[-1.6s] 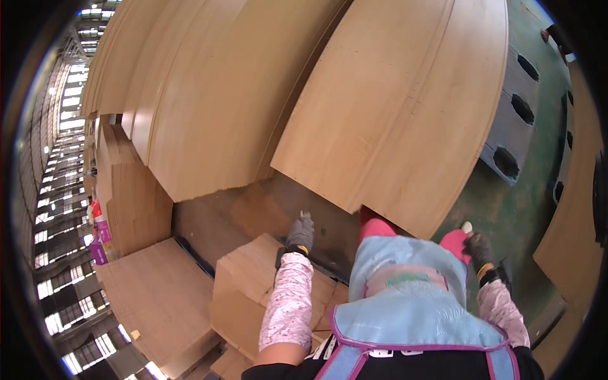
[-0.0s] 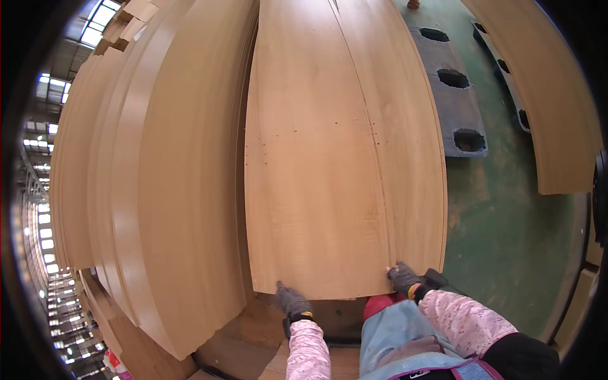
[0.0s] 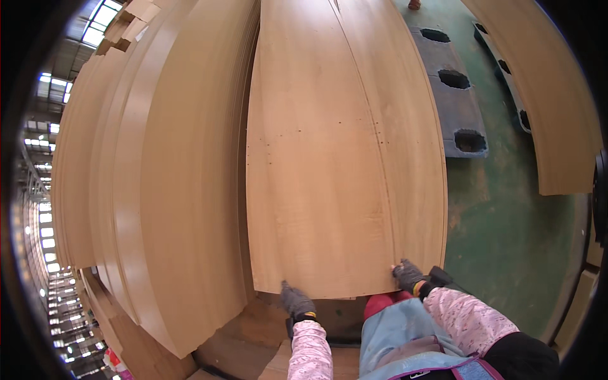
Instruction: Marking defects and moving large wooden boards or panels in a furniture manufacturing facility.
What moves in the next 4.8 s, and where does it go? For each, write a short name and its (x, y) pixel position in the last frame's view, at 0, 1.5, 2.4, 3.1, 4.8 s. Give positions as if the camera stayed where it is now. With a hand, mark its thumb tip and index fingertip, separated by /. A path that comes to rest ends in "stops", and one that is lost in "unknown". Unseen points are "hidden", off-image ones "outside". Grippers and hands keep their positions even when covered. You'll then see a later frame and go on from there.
long oak-grain wooden panel: (319, 133) (282, 124) (227, 156) (270, 166) hidden
small tan wax crayon: (284, 283) hidden (187, 297) (204, 303) (586, 229)
left hand: (290, 286)/(284, 283) (265, 307)/(270, 295) (201, 307)/(196, 298) (221, 315)/(216, 298) (587, 239)/(584, 221)
right hand: (393, 269)/(396, 267) (261, 337)/(281, 330) (279, 305)/(287, 313) (318, 301)/(313, 305) unknown

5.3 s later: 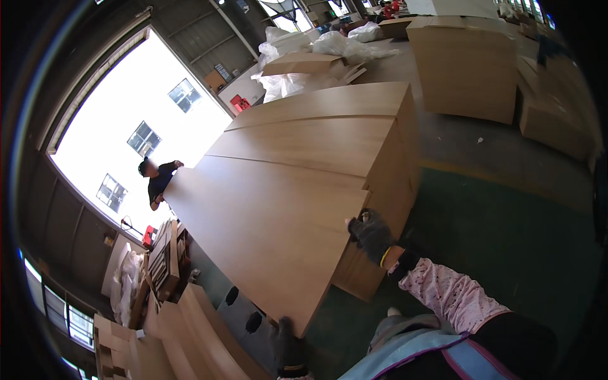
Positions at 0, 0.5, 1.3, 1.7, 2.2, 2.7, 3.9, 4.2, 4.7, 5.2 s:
long oak-grain wooden panel: (261, 218) (301, 159) (338, 110) (341, 106) (352, 100) (349, 108) stops
small tan wax crayon: (274, 323) (320, 226) (357, 149) (349, 140) (356, 132) (383, 145) (389, 147) (384, 138) (381, 140) (394, 136)
left hand: (284, 318)/(281, 308) (331, 221)/(333, 223) (366, 146)/(365, 150) (357, 137)/(359, 144) (364, 130)/(363, 136) (388, 148)/(379, 146) (395, 147)/(387, 150) (389, 138)/(382, 141) (385, 140)/(380, 144) (400, 134)/(393, 139)
right hand: (349, 221)/(356, 222) (374, 144)/(380, 151) (413, 90)/(416, 96) (424, 102)/(425, 108) (418, 93)/(422, 96) (408, 92)/(412, 93) (383, 132)/(385, 141) (378, 125)/(385, 135) (379, 126)/(381, 132) (403, 144)/(388, 144)

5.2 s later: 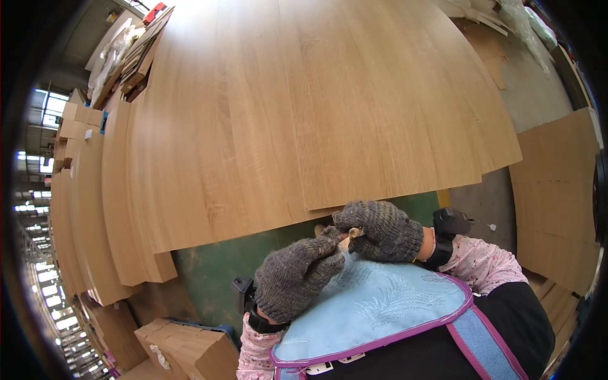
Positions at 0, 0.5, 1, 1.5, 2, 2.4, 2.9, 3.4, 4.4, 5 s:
small tan wax crayon: (340, 245) (345, 255) (347, 245) (305, 231) (315, 228) (355, 223) (363, 219) (353, 228) (347, 207) (360, 216)
grey touch-up tool with tan tip: (355, 233) (354, 243) (354, 235) (350, 219) (319, 202) (373, 194) (381, 180) stops
left hand: (341, 264)/(331, 246) (343, 271)/(335, 253) (346, 258)/(336, 246) (316, 247)/(309, 236) (311, 236)/(316, 238) (348, 230)/(353, 231) (360, 224)/(362, 228) (349, 233)/(350, 236) (349, 215)/(344, 217) (361, 223)/(355, 224)
right hand: (347, 250)/(336, 221) (350, 255)/(335, 231) (349, 249)/(335, 234) (347, 228)/(342, 219) (326, 198)/(312, 191) (375, 199)/(361, 189) (379, 183)/(363, 175) stops

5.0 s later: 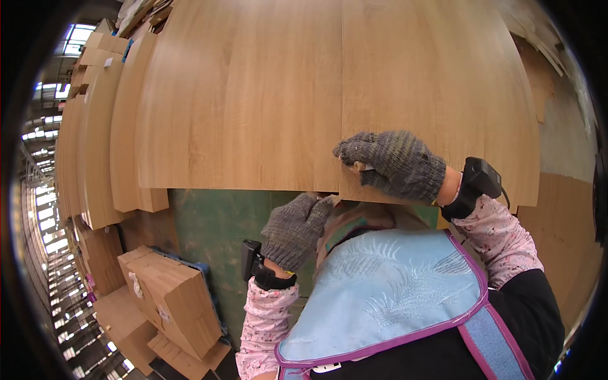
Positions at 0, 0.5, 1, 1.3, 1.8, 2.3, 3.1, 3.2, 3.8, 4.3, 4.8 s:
small tan wax crayon: (333, 199) (338, 186) (345, 182) (347, 183) (346, 173) (307, 188) (332, 204) (333, 205) (328, 203) (329, 218) (330, 202)
grey touch-up tool with tan tip: (362, 166) (362, 173) (359, 177) (356, 177) (354, 165) (359, 161) (362, 147) stops
left hand: (330, 208)/(325, 205) (328, 202)/(323, 191) (335, 203)/(333, 187) (333, 205)/(333, 189) (332, 198)/(338, 176) (307, 204)/(304, 194) (324, 209)/(330, 214) (324, 209)/(330, 214) (320, 211)/(321, 212) (324, 224)/(320, 219) (324, 212)/(322, 209)
right hand: (361, 172)/(347, 156) (355, 188)/(347, 170) (353, 191)/(344, 176) (352, 193)/(343, 173) (346, 181)/(342, 166) (349, 171)/(347, 157) (350, 163)/(348, 144) stops

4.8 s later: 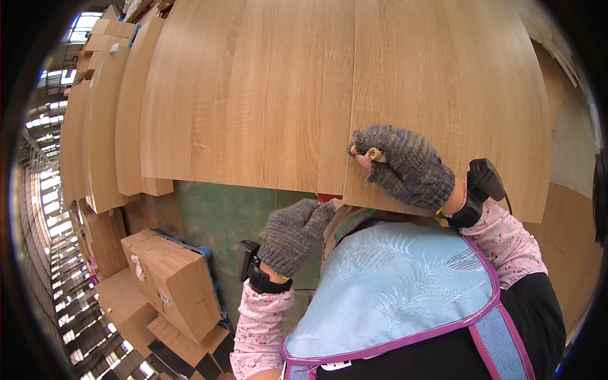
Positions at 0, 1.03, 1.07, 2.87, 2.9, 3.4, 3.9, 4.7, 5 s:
small tan wax crayon: (336, 203) (337, 208) (337, 209) (335, 213) (338, 214) (342, 209) (334, 215) (340, 211) (343, 210)
grey touch-up tool with tan tip: (375, 154) (369, 157) (369, 158) (368, 161) (367, 162) (362, 179) stops
left hand: (329, 214)/(328, 209) (325, 219)/(325, 209) (325, 218)/(325, 208) (329, 222)/(332, 223) (330, 222)/(333, 224) (338, 216)/(342, 218) (333, 226)/(334, 219) (339, 227)/(332, 208) (340, 228)/(336, 210)
right hand: (362, 167)/(358, 145) (358, 168)/(353, 146) (358, 168)/(353, 146) (362, 167)/(354, 148) (362, 168)/(354, 149) (363, 180)/(347, 164) stops

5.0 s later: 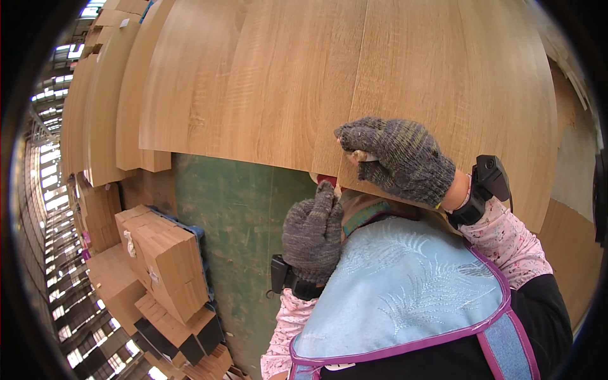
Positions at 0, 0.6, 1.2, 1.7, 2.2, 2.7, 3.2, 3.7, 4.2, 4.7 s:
small tan wax crayon: (337, 191) (341, 192) (331, 191) (324, 180) (330, 178) (336, 181) (339, 183) (348, 184) (377, 202) (383, 205)
grey touch-up tool with tan tip: (362, 156) (364, 156) (366, 153) (367, 152) (367, 154) (366, 154) (379, 146) (364, 172) (402, 190) (401, 195)
left hand: (333, 210)/(330, 191) (338, 210)/(335, 192) (318, 206)/(319, 194) (320, 192)/(317, 184) (320, 186)/(315, 179) (322, 183)/(317, 179) (323, 184)/(335, 200) (336, 187)/(354, 198) (364, 198)/(382, 206) (372, 202)/(385, 216)
right hand: (362, 157)/(348, 138) (364, 158)/(351, 141) (362, 160)/(351, 137) (367, 152)/(353, 135) (369, 156)/(352, 136) (367, 159)/(352, 138) (369, 159)/(354, 133) (368, 176)/(344, 154) (399, 187)/(366, 169) (394, 186)/(364, 171)

